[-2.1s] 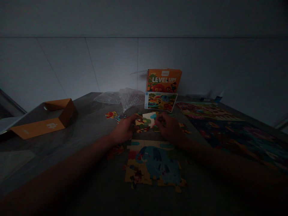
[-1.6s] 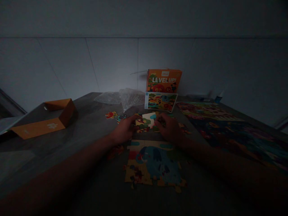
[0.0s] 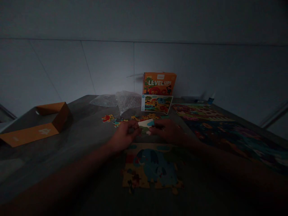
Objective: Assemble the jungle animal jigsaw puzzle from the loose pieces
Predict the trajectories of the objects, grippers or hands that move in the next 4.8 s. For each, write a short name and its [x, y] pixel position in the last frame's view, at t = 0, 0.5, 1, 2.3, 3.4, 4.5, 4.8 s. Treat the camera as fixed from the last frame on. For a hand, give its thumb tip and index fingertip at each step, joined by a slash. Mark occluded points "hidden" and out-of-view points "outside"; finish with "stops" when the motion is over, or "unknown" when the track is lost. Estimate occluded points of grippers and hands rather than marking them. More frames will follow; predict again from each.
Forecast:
cream puzzle piece with blue cloud: [147, 125] [153, 132] [130, 124] hidden [124, 122] stops
yellow puzzle section with green treetop: hidden hidden [125, 138] hidden [112, 136] stops
left hand: [140, 129]/[139, 134] [147, 140]/[150, 139] [124, 124]/[126, 118] [124, 126]/[127, 122] [144, 142]/[147, 133] [133, 134]/[142, 131] [134, 130]/[135, 127]
right hand: [150, 129]/[151, 131] [160, 137]/[159, 142] [158, 138]/[156, 140] [158, 139]/[156, 142] [158, 140]/[150, 137] [163, 132]/[160, 129] [164, 131]/[164, 123]

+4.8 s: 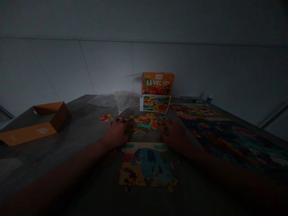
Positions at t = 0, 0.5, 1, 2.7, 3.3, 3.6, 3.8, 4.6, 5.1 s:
orange-red puzzle piece: [155, 125] [155, 125] [155, 125] [153, 127] [152, 130] [152, 132] stops
left hand: [132, 130]/[133, 127] [140, 141]/[142, 131] [140, 140]/[142, 130] [131, 127]/[131, 123] [140, 140]/[143, 132] [140, 141]/[144, 135] [139, 140]/[143, 132] stops
right hand: [162, 131]/[162, 123] [162, 129]/[160, 126] [158, 131]/[159, 124] [157, 133]/[156, 129] [155, 135]/[152, 129] [155, 137]/[153, 131] [156, 134]/[153, 132] [182, 122]/[181, 122] [173, 134]/[175, 131]

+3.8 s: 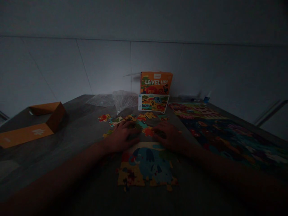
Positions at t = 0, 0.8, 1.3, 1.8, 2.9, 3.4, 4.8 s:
dark red and yellow puzzle piece: hidden [175, 133] [173, 132] [170, 130] [178, 126] [171, 125] hidden
left hand: [138, 140]/[142, 132] [138, 139]/[140, 131] [138, 138]/[140, 131] [138, 139]/[140, 131] [120, 119]/[122, 118] [123, 126]/[122, 121] [119, 125]/[120, 117]
right hand: [154, 134]/[152, 131] [180, 121]/[179, 121] [171, 133]/[174, 130] [171, 134]/[173, 129] [180, 122]/[177, 119] [172, 122]/[172, 122] [170, 124]/[169, 124]

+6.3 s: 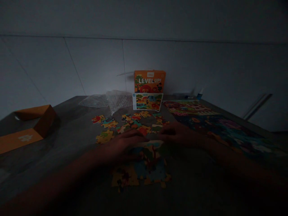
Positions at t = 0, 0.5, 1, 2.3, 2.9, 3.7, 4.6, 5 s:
puzzle section with brown tree trunk: [151, 155] [146, 154] [143, 154] [145, 139] [145, 140] [173, 162] [175, 167] [175, 166]
left hand: [140, 158]/[149, 142] [141, 157]/[149, 148] [138, 156]/[147, 147] [136, 144]/[141, 136] [136, 144]/[142, 137] [138, 164]/[145, 153] stops
right hand: [157, 140]/[160, 144] [152, 160]/[154, 152] [149, 156]/[151, 150] [152, 135]/[152, 140] [150, 138]/[151, 142] [179, 160]/[184, 159] [179, 166]/[186, 161] [179, 165]/[185, 162]

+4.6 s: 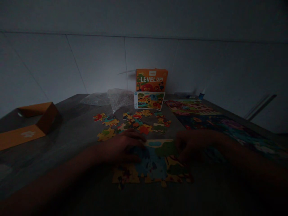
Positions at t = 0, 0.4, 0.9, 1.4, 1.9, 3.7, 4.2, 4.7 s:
right hand: [181, 165]/[187, 160] [180, 164]/[187, 161] [178, 163]/[186, 161] [177, 163]/[186, 162] [175, 162]/[186, 155] [160, 180]/[148, 161] stops

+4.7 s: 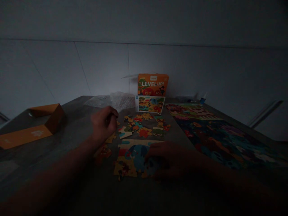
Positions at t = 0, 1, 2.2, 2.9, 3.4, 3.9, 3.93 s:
right hand: [156, 182]/[146, 163] [159, 187]/[146, 163] [160, 136]/[159, 135] stops

